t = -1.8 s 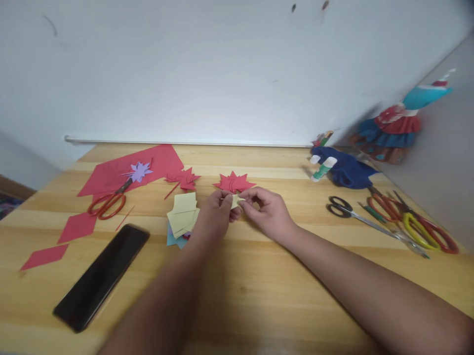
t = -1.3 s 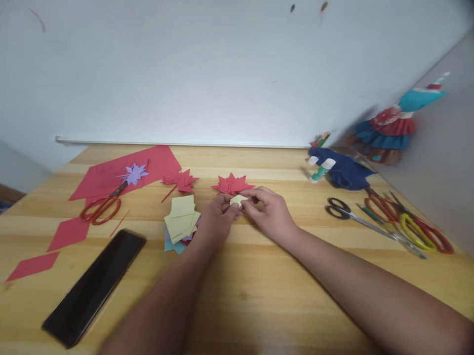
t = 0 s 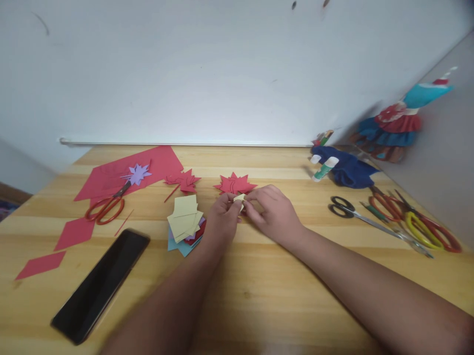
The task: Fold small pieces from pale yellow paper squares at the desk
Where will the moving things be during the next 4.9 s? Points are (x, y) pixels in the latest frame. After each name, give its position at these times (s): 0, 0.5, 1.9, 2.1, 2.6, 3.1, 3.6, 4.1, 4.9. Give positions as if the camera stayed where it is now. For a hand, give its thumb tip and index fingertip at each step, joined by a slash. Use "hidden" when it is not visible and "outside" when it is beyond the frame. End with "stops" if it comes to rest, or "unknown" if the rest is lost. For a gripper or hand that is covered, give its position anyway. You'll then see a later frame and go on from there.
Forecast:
right hand: (247, 202)/(245, 204) (248, 201)/(246, 203) (245, 207)/(239, 202) (246, 207)/(240, 202) (248, 205)/(241, 206) (248, 207)/(238, 208) (248, 210)/(238, 211) (245, 210)/(240, 209) (244, 213)/(240, 214)

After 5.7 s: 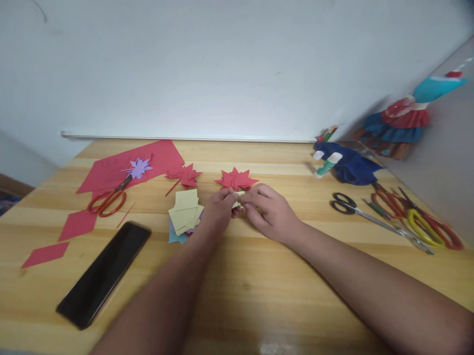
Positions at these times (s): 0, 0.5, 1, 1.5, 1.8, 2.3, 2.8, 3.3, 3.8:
small folded pale yellow paper: (238, 199) (239, 198) (240, 199) (244, 192) (242, 194) (242, 192) (242, 188) stops
left hand: (240, 194)/(238, 201) (241, 193)/(238, 201) (242, 194)/(239, 201) (245, 198)/(241, 200) (243, 200)/(241, 201) (243, 201)/(242, 204) (237, 194)/(229, 188) (240, 194)/(235, 192) (240, 193)/(238, 194)
right hand: (247, 206)/(238, 204) (242, 203)/(249, 208) (243, 202)/(247, 195) (243, 199)/(251, 198) (244, 193)/(249, 199) (243, 194)/(252, 202) (241, 194)/(250, 202) (245, 191)/(246, 203) (244, 192)/(246, 205)

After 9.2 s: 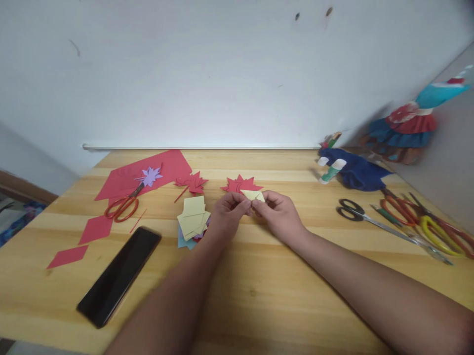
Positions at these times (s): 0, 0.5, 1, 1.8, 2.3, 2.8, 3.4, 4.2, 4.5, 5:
small folded pale yellow paper: (253, 196) (253, 196) (251, 195) (245, 195) (240, 197) (244, 196) (243, 197) (243, 199) (242, 199) (242, 194)
left hand: (252, 201)/(247, 206) (252, 200)/(246, 206) (251, 198)/(245, 204) (249, 198)/(242, 206) (251, 197)/(246, 202) (248, 195)/(246, 199) (252, 197)/(245, 197) (249, 198)/(236, 190) (246, 195)/(230, 187) (246, 198)/(241, 203)
right hand: (251, 201)/(255, 208) (250, 203)/(253, 207) (249, 200)/(254, 208) (249, 201)/(251, 203) (250, 203)/(250, 205) (253, 198)/(255, 211) (253, 202)/(255, 197) stops

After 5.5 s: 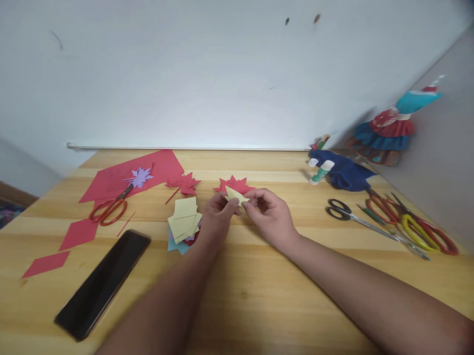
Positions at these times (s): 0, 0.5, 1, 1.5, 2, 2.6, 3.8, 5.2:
small folded pale yellow paper: (236, 196) (236, 196) (236, 198) (238, 201) (242, 199) (244, 202) (242, 201) (243, 198)
right hand: (244, 204)/(244, 199) (245, 205)/(242, 198) (246, 205)/(243, 198) (244, 200)/(246, 201) (241, 200)/(246, 197) (243, 200)/(244, 203) (241, 209)/(242, 206) (245, 204)/(238, 210)

